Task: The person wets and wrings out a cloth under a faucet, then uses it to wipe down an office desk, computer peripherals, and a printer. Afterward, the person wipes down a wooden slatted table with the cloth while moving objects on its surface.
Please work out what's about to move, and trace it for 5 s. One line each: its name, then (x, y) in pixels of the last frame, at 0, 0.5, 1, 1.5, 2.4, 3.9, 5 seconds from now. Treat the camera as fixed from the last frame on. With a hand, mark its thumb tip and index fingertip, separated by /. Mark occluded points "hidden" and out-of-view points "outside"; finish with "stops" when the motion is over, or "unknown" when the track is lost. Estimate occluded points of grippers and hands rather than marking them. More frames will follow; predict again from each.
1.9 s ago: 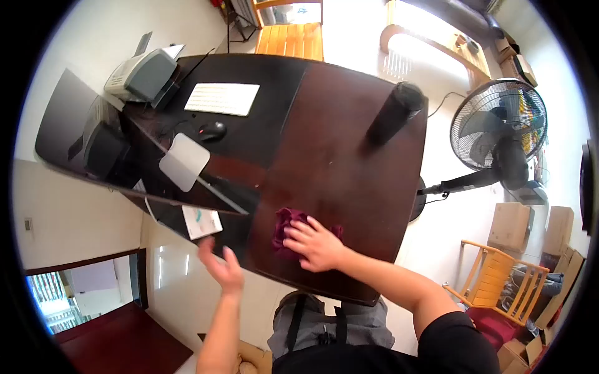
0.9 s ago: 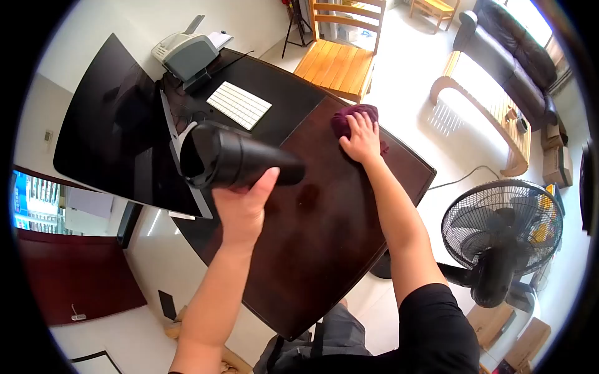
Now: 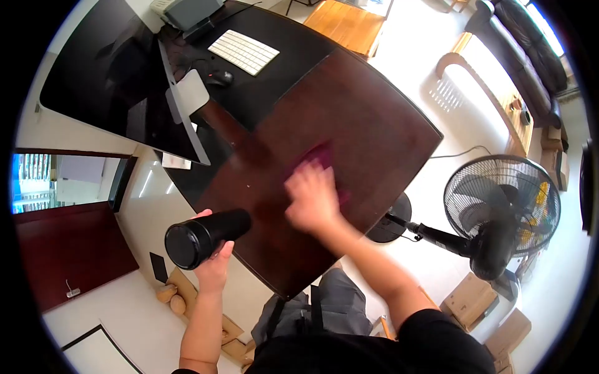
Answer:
maroon cloth: (316, 166) (394, 108) (318, 237) (419, 109) (339, 72) (376, 226) (218, 232)
black thermos bottle: (206, 237) (181, 268) (203, 255) (227, 248) (197, 287) (246, 140) (246, 140)
left hand: (231, 241)/(202, 213) (197, 273)/(169, 252) (220, 265)/(198, 237) (245, 256)/(216, 232) (215, 290)/(182, 272) (251, 241)/(236, 220) (223, 222)/(215, 222)
right hand: (302, 204)/(298, 184) (387, 120)/(397, 102) (298, 259)/(308, 247) (410, 114)/(421, 108) (331, 85)/(336, 68) (372, 220)/(376, 220) (222, 261)/(232, 253)

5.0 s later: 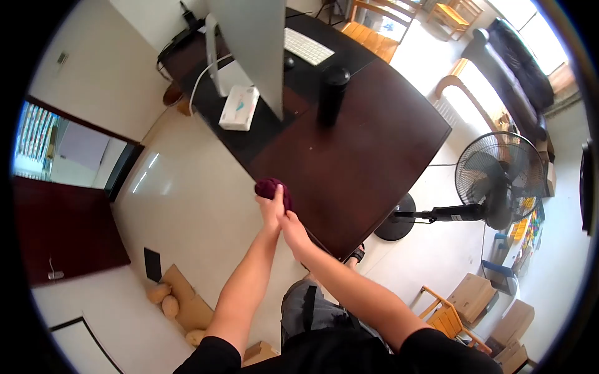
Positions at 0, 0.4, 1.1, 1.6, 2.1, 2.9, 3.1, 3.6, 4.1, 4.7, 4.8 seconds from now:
maroon cloth: (271, 192) (235, 154) (533, 255) (563, 171) (530, 113) (451, 40) (429, 35) (366, 28) (312, 19) stops
black thermos bottle: (331, 94) (331, 94) (331, 94) (331, 94) (331, 94) (331, 94) (331, 94) (318, 110) (332, 176) stops
black wired mouse: (289, 63) (289, 63) (289, 63) (289, 63) (289, 63) (289, 63) (289, 63) (289, 63) (289, 63) (259, 65) (251, 70)
left hand: (277, 184)/(260, 189) (248, 153)/(230, 159) (533, 266)/(536, 249) (562, 168)/(558, 164) (528, 111)/(522, 108) (457, 36)/(446, 33) (431, 38)/(422, 38) (316, 108)/(315, 134) (329, 175)/(342, 196) (268, 63)/(252, 65) (260, 69)/(244, 70)
right hand: (282, 214)/(286, 212) (413, 274)/(409, 274) (536, 254)/(530, 249) (567, 173)/(563, 168) (534, 103)/(530, 104) (443, 30)/(441, 42) (420, 22)/(419, 31) (358, 15)/(353, 25) (308, 13)/(302, 19) stops

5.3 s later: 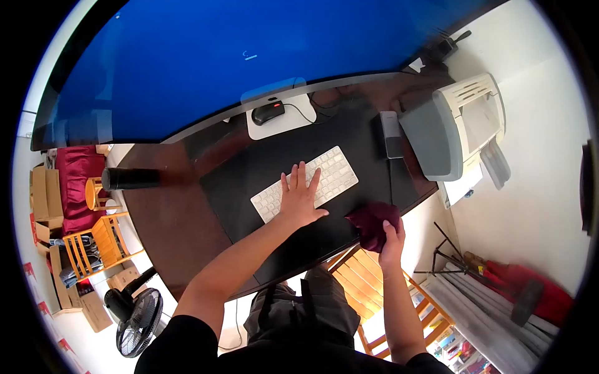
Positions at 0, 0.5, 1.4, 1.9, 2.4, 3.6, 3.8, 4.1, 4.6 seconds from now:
maroon cloth: (373, 223) (368, 187) (237, 278) (186, 236) (228, 178) (233, 148) (262, 148) (281, 145) (314, 141)
white keyboard: (305, 185) (272, 207) (181, 311) (181, 312) (176, 333) (205, 259) (203, 231) (209, 214) (211, 210)
left hand: (324, 208)/(315, 167) (283, 233)/(275, 196) (189, 311)/(167, 305) (189, 317)/(170, 309) (179, 336)/(166, 325) (212, 278)/(190, 252) (213, 245)/(196, 217) (219, 229)/(206, 199) (370, 152)/(383, 123)
right hand: (385, 223)/(387, 210) (370, 179)/(380, 168) (246, 277)/(233, 267) (193, 255)/(182, 237) (221, 193)/(222, 170) (230, 170)/(234, 146) (257, 169)/(262, 143) unknown

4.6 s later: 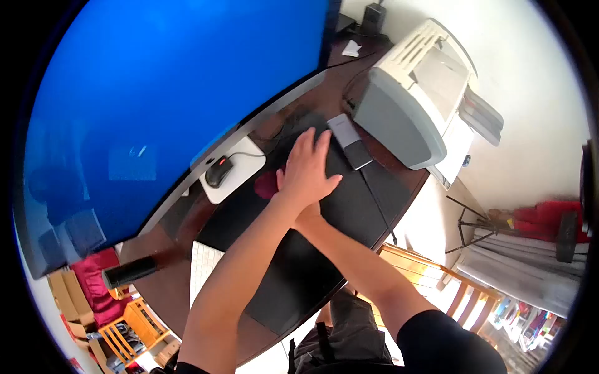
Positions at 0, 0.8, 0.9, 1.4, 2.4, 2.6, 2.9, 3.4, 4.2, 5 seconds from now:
maroon cloth: (269, 184) (317, 97) (320, 125) (320, 157) (338, 154) (292, 279) (362, 199) (342, 210) (327, 247) (333, 228)
black and gray charger block with cable: (349, 141) (256, 275) (258, 292) (258, 340) (253, 360) (251, 354) (230, 367) (225, 370) outside (379, 24)
left hand: (328, 173)/(327, 136) (285, 278)/(253, 261) (285, 297)/(254, 281) (277, 347)/(248, 332) (271, 364)/(243, 353) (267, 359)/(236, 348) (243, 372)/(214, 361) outside/(212, 362) outside (388, 32)/(371, 20)
right hand: (273, 198)/(281, 168) (300, 118)/(314, 94) (318, 143)/(330, 116) (316, 174)/(328, 144) (315, 174)/(324, 145) (288, 290)/(280, 266) (335, 220)/(341, 194) (323, 230)/(329, 201) (334, 254)/(319, 237) (335, 251)/(319, 236)

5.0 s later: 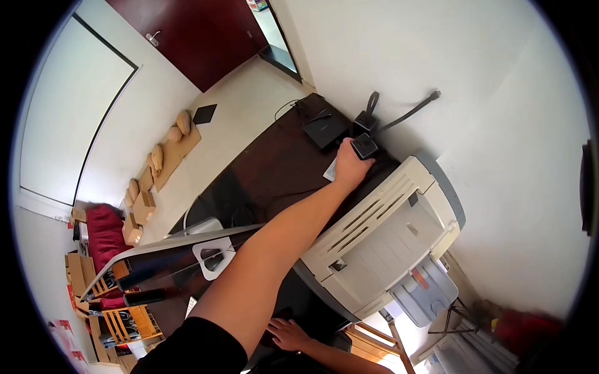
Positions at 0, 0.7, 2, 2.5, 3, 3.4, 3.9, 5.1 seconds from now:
maroon cloth: (280, 324) (279, 326) (264, 303) (248, 319) (261, 298) (214, 298) (187, 335) (264, 302)
white keyboard: (191, 305) (191, 305) (191, 305) (198, 317) (206, 322) (219, 348) outside (188, 357)
black and gray charger block with cable: (364, 146) (365, 157) (386, 147) stops
left hand: (371, 159)/(354, 143) (367, 168)/(356, 147) (330, 254)/(324, 233) (210, 336)/(190, 319) (211, 341)/(196, 323) (224, 362)/(211, 345) outside/(223, 373) outside/(187, 354)
right hand: (275, 339)/(267, 326) (275, 338)/(267, 326) (259, 324)/(257, 305) (242, 325)/(242, 308) (249, 296)/(258, 285) (213, 306)/(210, 290) (193, 345)/(183, 333) (253, 306)/(261, 289)

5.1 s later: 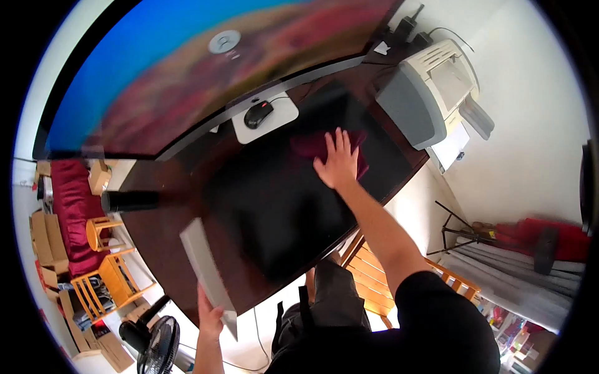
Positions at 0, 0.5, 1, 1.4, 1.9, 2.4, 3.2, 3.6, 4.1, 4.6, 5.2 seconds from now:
maroon cloth: (329, 151) (349, 84) (389, 157) (386, 155) (356, 110) (372, 170) (358, 211) (402, 166) (401, 177) (314, 241) (240, 303)
white keyboard: (209, 276) (284, 213) (300, 164) (305, 149) (298, 154) (293, 153) stops
left hand: (220, 306)/(207, 271) (291, 246)/(267, 209) (299, 189)/(292, 148) (303, 176)/(299, 137) (292, 183)/(291, 145) (291, 178)/(279, 144) (310, 264)/(313, 247) unknown
right hand: (314, 161)/(327, 135) (333, 85)/(350, 69) (388, 174)/(403, 151) (384, 169)/(394, 143) (347, 115)/(358, 95) (365, 195)/(381, 170) (347, 223)/(354, 231) (408, 167)/(411, 171) (388, 189)/(399, 186) (292, 263)/(311, 258) (222, 309)/(235, 308)

